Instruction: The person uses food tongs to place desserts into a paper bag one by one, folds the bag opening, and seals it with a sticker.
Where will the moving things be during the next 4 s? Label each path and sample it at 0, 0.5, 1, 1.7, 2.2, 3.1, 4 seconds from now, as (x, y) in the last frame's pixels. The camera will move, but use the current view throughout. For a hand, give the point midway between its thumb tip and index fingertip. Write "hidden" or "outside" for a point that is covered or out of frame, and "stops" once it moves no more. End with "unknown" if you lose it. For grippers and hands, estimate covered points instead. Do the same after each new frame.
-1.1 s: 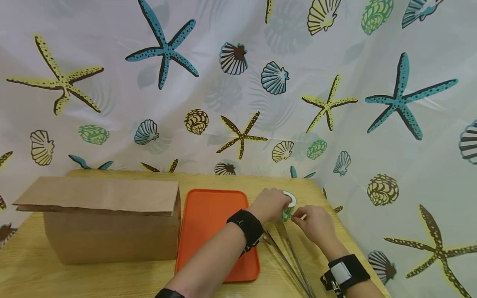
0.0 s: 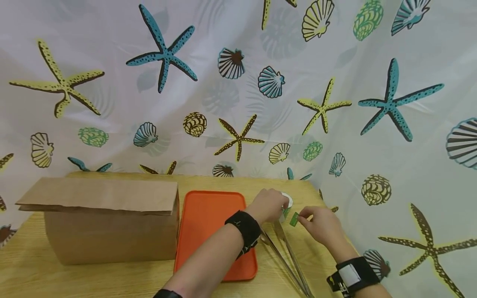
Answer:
green sticker: (294, 219) (284, 213) (278, 207) (264, 205) (248, 208) (191, 211) (121, 213)
left hand: (282, 207) (276, 214) (272, 215) (257, 220) (244, 223) (191, 226) (126, 224)
right hand: (297, 215) (287, 208) (282, 199) (268, 194) (252, 194) (199, 197) (132, 192)

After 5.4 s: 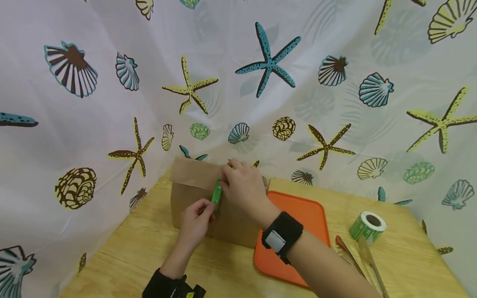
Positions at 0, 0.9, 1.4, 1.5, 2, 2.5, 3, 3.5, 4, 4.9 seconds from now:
left hand: (218, 204) (219, 203) (215, 200) (214, 200) (214, 206) (212, 209) (230, 197) (264, 183) (262, 178) (255, 175)
right hand: (226, 178) (223, 175) (223, 175) (223, 175) (224, 176) (227, 175) (246, 178) (301, 186) (339, 202) (356, 209)

